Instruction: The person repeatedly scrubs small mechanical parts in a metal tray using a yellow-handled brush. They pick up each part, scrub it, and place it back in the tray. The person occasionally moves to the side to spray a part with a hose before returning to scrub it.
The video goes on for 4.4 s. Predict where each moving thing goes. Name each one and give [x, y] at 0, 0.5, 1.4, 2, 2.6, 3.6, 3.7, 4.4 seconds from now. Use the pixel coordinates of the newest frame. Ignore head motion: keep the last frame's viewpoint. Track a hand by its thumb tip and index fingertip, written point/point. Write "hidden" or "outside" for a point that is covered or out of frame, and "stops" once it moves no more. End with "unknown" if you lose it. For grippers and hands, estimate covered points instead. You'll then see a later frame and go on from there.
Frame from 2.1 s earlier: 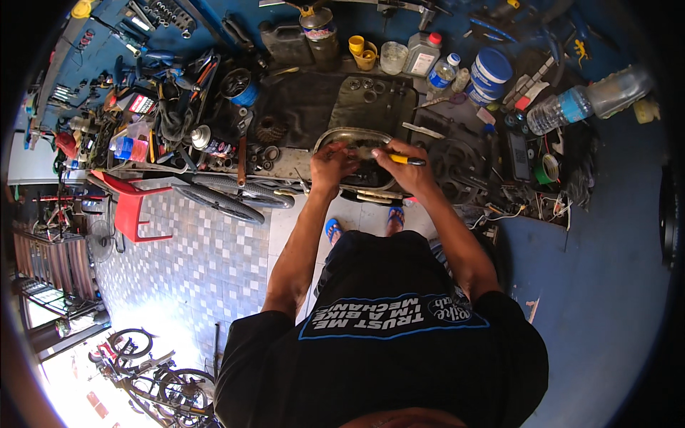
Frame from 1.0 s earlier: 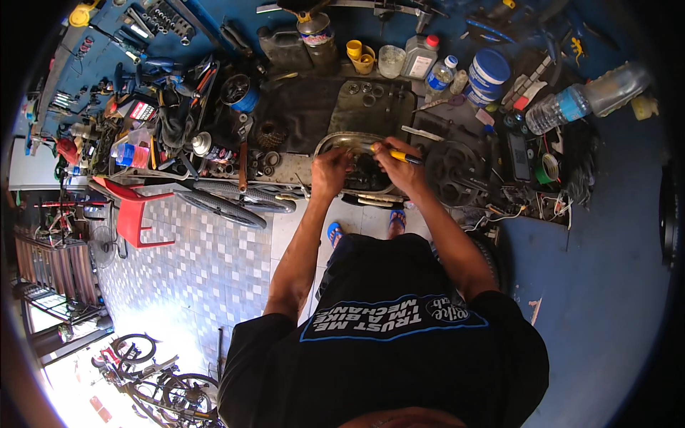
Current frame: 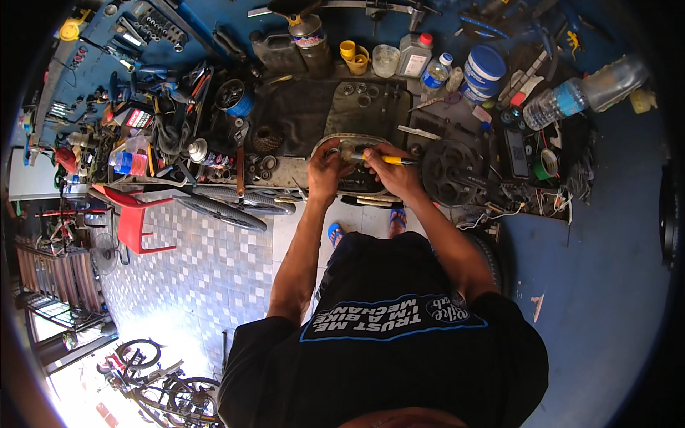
left hand: [339, 155]/[335, 143] [339, 160]/[342, 153] [333, 154]/[334, 152] [325, 158]/[327, 151] [328, 152]/[328, 146] [339, 156]/[340, 150] [339, 153]/[341, 147] [335, 146]/[338, 141]
right hand: [369, 150]/[371, 158] [365, 161]/[370, 161] [367, 138]/[366, 148] [380, 154]/[384, 160] [376, 170]/[382, 168] [364, 148]/[365, 156] [366, 147]/[366, 155] [367, 163]/[373, 157]

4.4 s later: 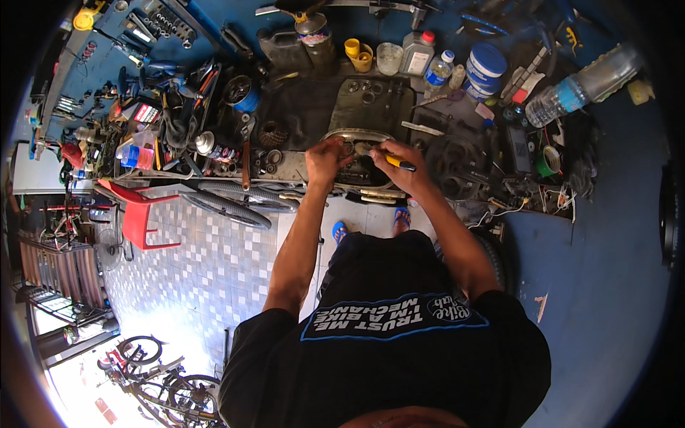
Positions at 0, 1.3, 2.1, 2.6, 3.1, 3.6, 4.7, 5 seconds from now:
yellow-handled brush: [389, 158] [383, 134] [391, 144] [392, 159] [382, 146] [391, 143] [376, 161] [383, 162]
thin metal bearing ring: [347, 149] [351, 128] [360, 136] [344, 153] [344, 145] [345, 146] [343, 154] [345, 152]
left hand: [339, 142]/[343, 137] [330, 144]/[328, 135] [356, 146]/[350, 139] [340, 147]/[339, 144] [344, 149]/[342, 146] [341, 145]/[341, 143] [335, 149]/[340, 148] [340, 144]/[342, 144]
right hand: [370, 157]/[377, 152] [359, 129]/[359, 132] [369, 139]/[368, 141] [380, 159]/[386, 152] [363, 137]/[370, 146] [375, 130]/[373, 143] [357, 161]/[361, 157] [367, 163]/[370, 153]

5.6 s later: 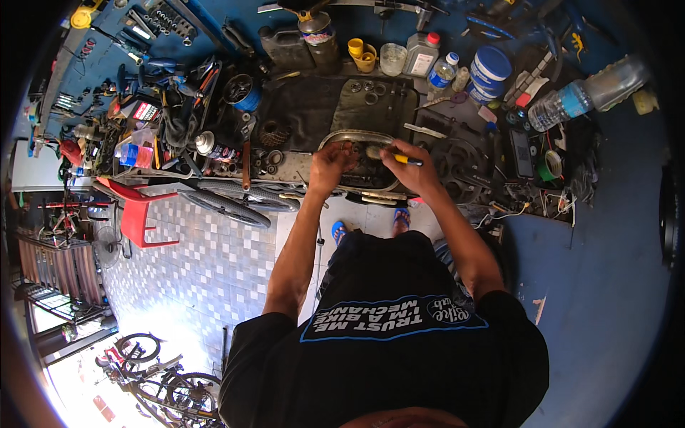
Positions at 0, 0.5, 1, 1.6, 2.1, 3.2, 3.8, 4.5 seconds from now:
yellow-handled brush: [395, 157] [392, 147] [400, 159] [388, 154] [381, 161] [394, 159] [386, 148] [387, 166]
left hand: [345, 149]/[348, 146] [344, 150]/[347, 142] [347, 157]/[348, 150] [342, 150]/[345, 139] [338, 143]/[336, 134] [341, 143]/[344, 143] [338, 145]/[343, 144] [337, 172]/[336, 164]
right hand: [379, 157]/[386, 153] [373, 139]/[372, 147] [384, 156]/[385, 154] [368, 149]/[370, 148] [363, 153]/[370, 159] [383, 160]/[388, 156] [370, 145]/[375, 145] [395, 175]/[384, 158]

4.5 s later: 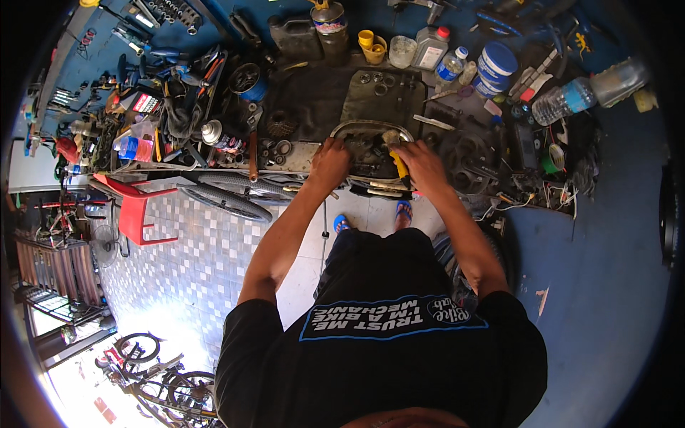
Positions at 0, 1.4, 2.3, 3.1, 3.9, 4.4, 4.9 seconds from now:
thin metal bearing ring: hidden [285, 205] [238, 322] [235, 324] [233, 327] [237, 324] [226, 320]
metal spray gun with black hose: hidden [318, 192] [236, 202] [237, 338] [232, 338] [238, 338] [225, 334]
left hand: [345, 163]/[345, 155] [277, 206]/[278, 201] [239, 318]/[244, 314] [239, 321]/[239, 320] [231, 326]/[234, 320] [233, 325]/[235, 320] [229, 319]/[230, 316]
right hand: [404, 166]/[394, 149] [343, 233]/[338, 218] [247, 207]/[252, 190] [246, 337]/[247, 326] [240, 333]/[242, 322] [244, 336]/[248, 324] [232, 329]/[235, 317]

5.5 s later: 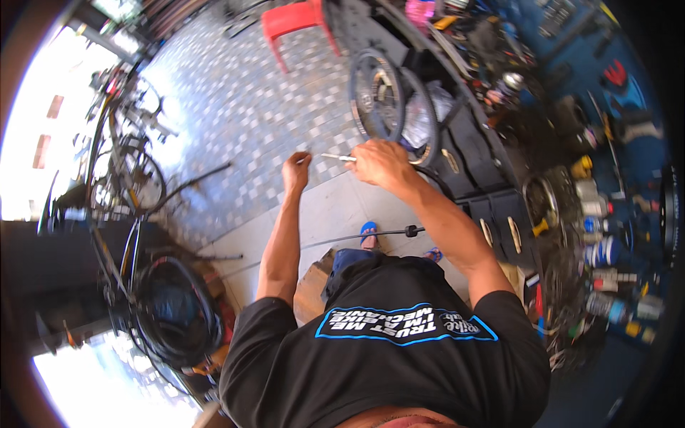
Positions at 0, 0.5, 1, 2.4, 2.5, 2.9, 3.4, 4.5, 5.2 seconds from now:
yellow-handled brush: [543, 226] [543, 226] [543, 226] [555, 228] [558, 229] [557, 228] stops
thin metal bearing ring: [306, 156] [387, 159] [528, 155] [562, 179] stops
metal spray gun with black hose: [352, 159] [494, 185] [478, 180] hidden hidden hidden hidden hidden hidden
small dark metal part: hidden hidden hidden hidden hidden [532, 198] [532, 192] [541, 186] [538, 193]
left hand: [309, 156]/[306, 155] [387, 163]/[382, 163] [522, 162]/[517, 155] [521, 200]/[521, 200] [518, 204]/[518, 204] [526, 201]/[530, 196] [536, 191]/[533, 186] [541, 191]/[541, 183] [541, 190]/[538, 181]
right hand: [347, 166]/[359, 162] [486, 182]/[486, 185] [468, 187]/[470, 196] [550, 237]/[555, 235] [553, 236]/[557, 234] [553, 232]/[555, 232] [552, 213]/[550, 219] [549, 216]/[549, 219] [556, 210]/[549, 215]

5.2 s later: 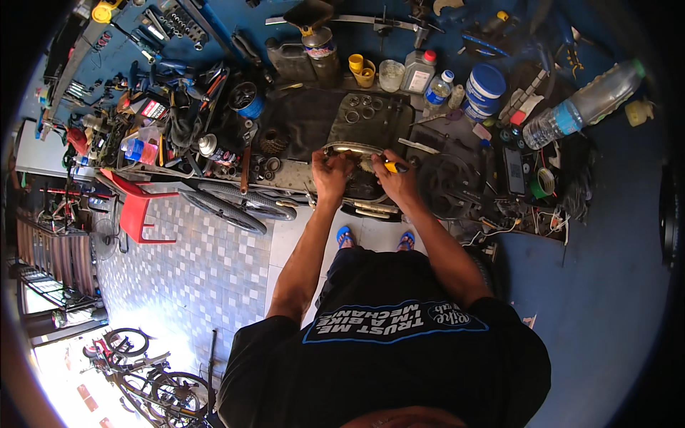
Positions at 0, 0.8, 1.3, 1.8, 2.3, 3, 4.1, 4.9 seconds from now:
yellow-handled brush: [385, 165] [380, 177] [383, 162] [387, 163] [388, 156] [380, 159] [384, 186] [378, 164]
left hand: [342, 154]/[332, 151] [337, 156]/[335, 155] [351, 164]/[351, 162] [343, 163]/[347, 159] [345, 159]/[346, 152] [341, 149]/[334, 152] [339, 152]/[339, 144] [344, 169]/[339, 152]
right hand: [370, 155]/[375, 161] [371, 180]/[377, 173] [367, 158]/[372, 159] [371, 162]/[376, 160] [371, 146]/[372, 157] [367, 147]/[366, 157] [376, 186]/[383, 178] [364, 158]/[368, 160]

